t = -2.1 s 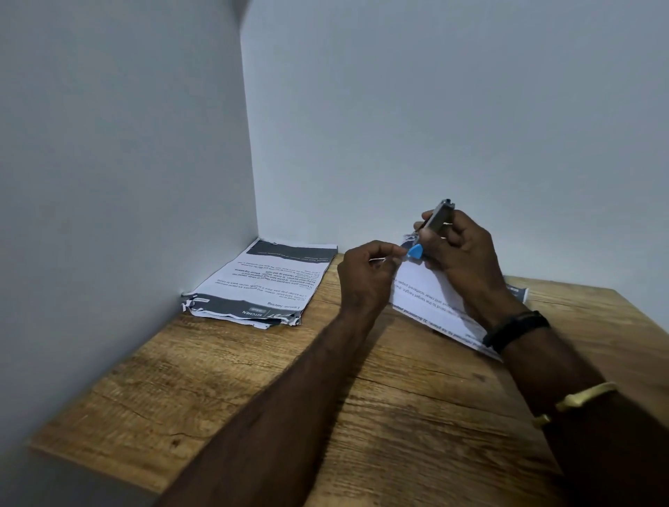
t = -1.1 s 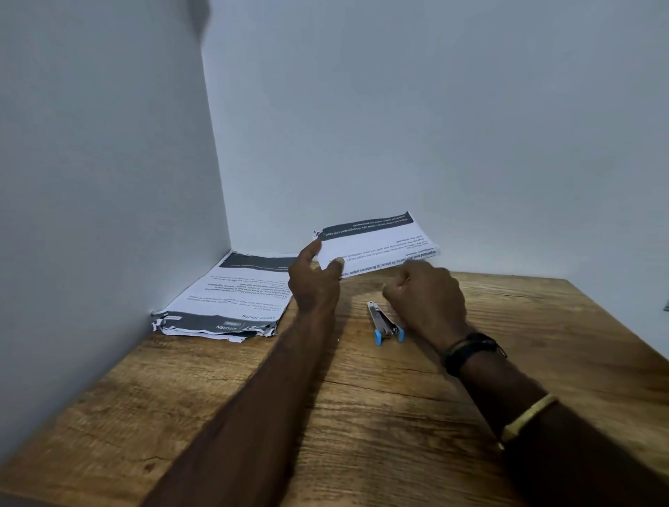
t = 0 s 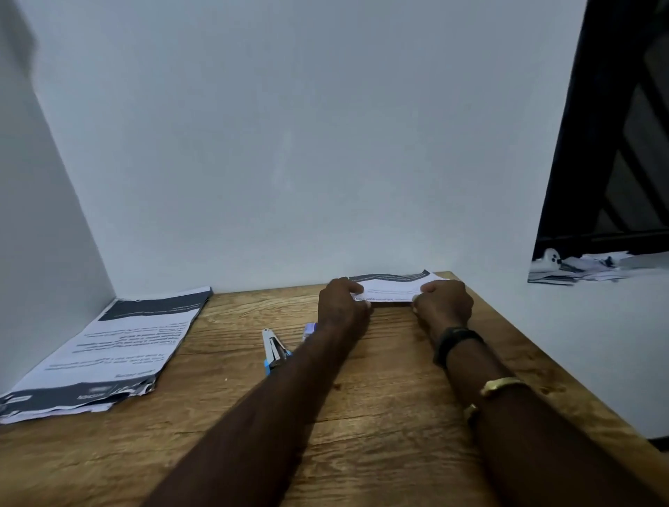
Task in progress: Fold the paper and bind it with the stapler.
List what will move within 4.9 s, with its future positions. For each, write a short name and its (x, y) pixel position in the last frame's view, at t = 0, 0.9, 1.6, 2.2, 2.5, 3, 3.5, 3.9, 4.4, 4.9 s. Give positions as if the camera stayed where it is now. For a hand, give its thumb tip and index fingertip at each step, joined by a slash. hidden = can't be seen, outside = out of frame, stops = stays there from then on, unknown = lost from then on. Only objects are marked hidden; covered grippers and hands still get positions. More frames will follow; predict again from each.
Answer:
printed paper numbered 727: (113, 350) (113, 350) (113, 350) (113, 350) (122, 341) (150, 299) (223, 308) (270, 296) (272, 317) (256, 282)
left hand: (370, 305)/(361, 291) (365, 284)/(364, 278) (177, 300)/(182, 301) (136, 336)/(142, 311) (124, 331)/(133, 306) (106, 307)/(108, 295) (152, 305)/(151, 293) (205, 299)/(203, 287) (203, 291)/(201, 286) (199, 295)/(198, 291)
right hand: (419, 300)/(418, 290) (388, 289)/(399, 271) (209, 305)/(204, 310) (173, 324)/(184, 315) (187, 313)/(184, 309) (199, 284)/(194, 283) (254, 289)/(250, 275) (301, 291)/(305, 274) (306, 272)/(306, 270) (305, 281)/(299, 280)

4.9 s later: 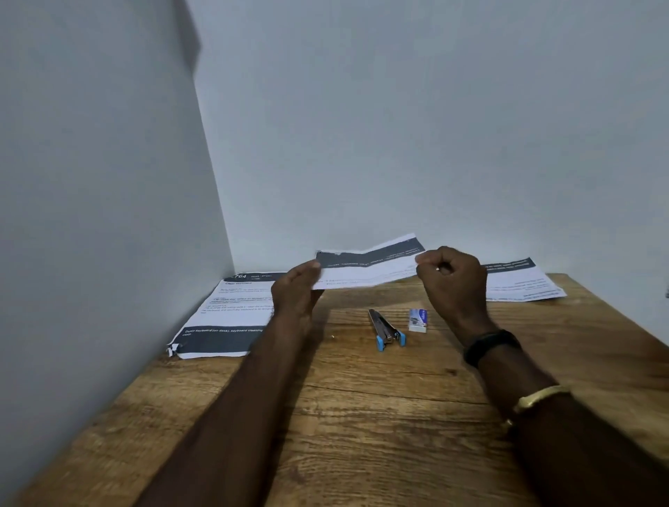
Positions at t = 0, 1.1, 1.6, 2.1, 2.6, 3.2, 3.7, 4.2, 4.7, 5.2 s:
silver and blue stapler: (385, 329) (384, 334) (394, 256) (396, 254) (402, 251) (391, 252) (376, 330) (386, 330) stops
printed paper numbered 727: (368, 263) (369, 288) (395, 316) (415, 329) (417, 332) (397, 305) (361, 264) (368, 270) (402, 255) (483, 263)
left hand: (326, 269)/(323, 265) (328, 301)/(328, 273) (352, 294)/(359, 270) (363, 295)/(377, 272) (370, 294)/(380, 272) (367, 294)/(359, 263) (341, 283)/(309, 257) (365, 281)/(352, 264) (403, 257)/(380, 234) (483, 275)/(472, 264)
right hand: (424, 265)/(419, 264) (373, 326)/(385, 330) (392, 264)/(391, 255) (397, 265)/(396, 249) (400, 261)/(398, 251) (386, 256)/(394, 252) (365, 332)/(387, 321) (410, 290)/(394, 268) (464, 252)/(457, 244) (508, 273)/(504, 272)

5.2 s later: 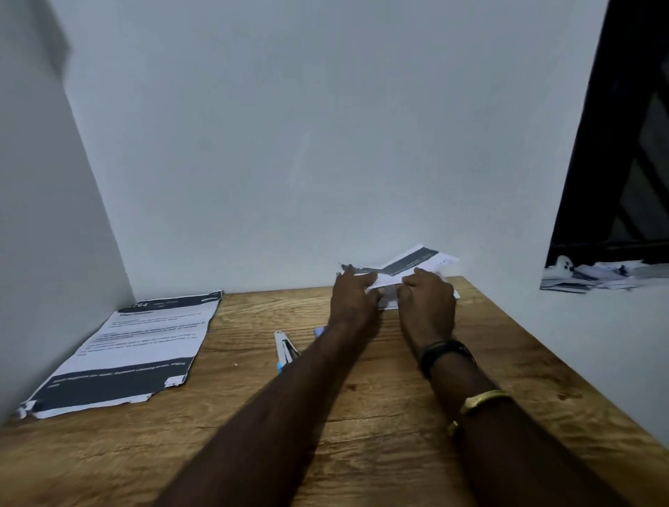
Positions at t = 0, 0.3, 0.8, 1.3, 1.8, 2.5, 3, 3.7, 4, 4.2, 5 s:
printed paper numbered 727: (399, 271) (408, 287) (400, 291) (421, 291) stops
printed paper numbered 764: (134, 350) (134, 350) (134, 350) (134, 350) (134, 350) (140, 344) (198, 315) (310, 303) (313, 329) (312, 318) (314, 314)
left hand: (384, 286)/(376, 276) (393, 300)/(393, 300) (394, 308)/(390, 308) (324, 273)/(331, 272) (195, 303)/(198, 311) (185, 309)/(191, 303) (220, 295)/(221, 291) (280, 288)/(275, 280) (267, 300)/(269, 289) (262, 294)/(262, 293) (308, 280)/(304, 275)
right hand: (404, 283)/(403, 282) (410, 297)/(411, 303) (399, 305)/(410, 302) (334, 274)/(331, 270) (212, 318)/(216, 325) (207, 308)/(210, 302) (264, 298)/(246, 282) (370, 300)/(347, 278) (336, 313)/(334, 298) (343, 310)/(348, 297) (325, 284)/(321, 279)

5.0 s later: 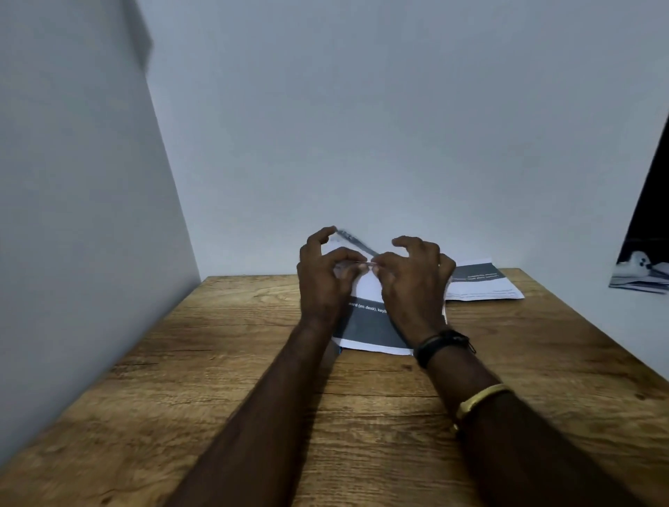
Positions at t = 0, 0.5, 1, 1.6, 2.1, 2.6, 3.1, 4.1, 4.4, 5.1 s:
silver and blue stapler: (347, 332) (347, 332) (347, 332) (345, 332) (367, 288) (380, 263) (369, 267) (375, 251) (360, 271) (352, 331)
printed paper numbered 764: (369, 296) (372, 284) (355, 269) (357, 281) (343, 290) (360, 304) (360, 306) (358, 295) (327, 259) (316, 256)
left hand: (364, 262)/(361, 258) (335, 242)/(336, 244) (330, 273)/(324, 254) (313, 295)/(315, 265) (305, 294)/(311, 267) (337, 283)/(350, 277) (340, 283)/(351, 278) (327, 268)/(336, 261) (309, 269)/(286, 242) (310, 265)/(285, 254)
right hand: (380, 268)/(376, 262) (394, 254)/(388, 248) (371, 292)/(364, 280) (336, 331)/(358, 322) (374, 283)/(363, 293) (376, 274)/(377, 260) (368, 279)/(366, 261) (368, 260)/(374, 247) (356, 280)/(362, 277) (347, 305)/(359, 292)

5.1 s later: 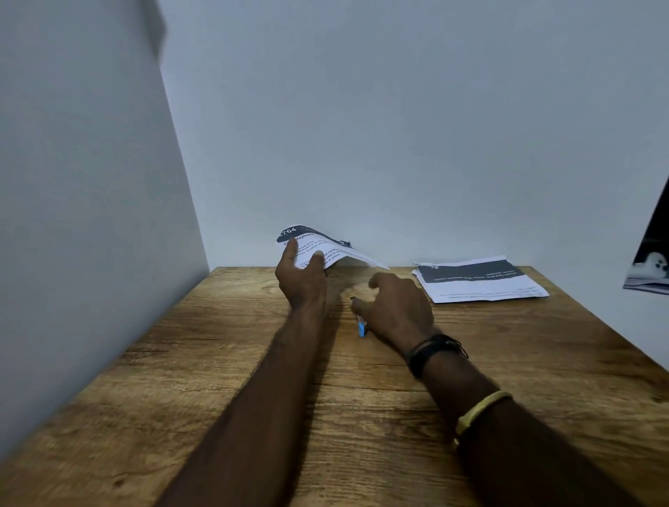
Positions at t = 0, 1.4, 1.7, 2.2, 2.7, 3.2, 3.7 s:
silver and blue stapler: (362, 325) (372, 312) (372, 312) (372, 312) (372, 312) hidden hidden
printed paper numbered 764: (326, 249) (476, 277) (475, 276) (472, 274) (478, 277) stops
left hand: (320, 257)/(295, 246) (473, 308)/(447, 281) (460, 299)/(450, 276) (455, 292)/(449, 285) (418, 282)/(421, 282) (383, 311)/(370, 296) (378, 309)/(372, 299)
right hand: (357, 298)/(369, 286) (512, 288)/(510, 288) (505, 291)/(504, 286) (500, 286)/(503, 283) (427, 289)/(421, 286) (398, 318)/(395, 313) (393, 308)/(393, 304)

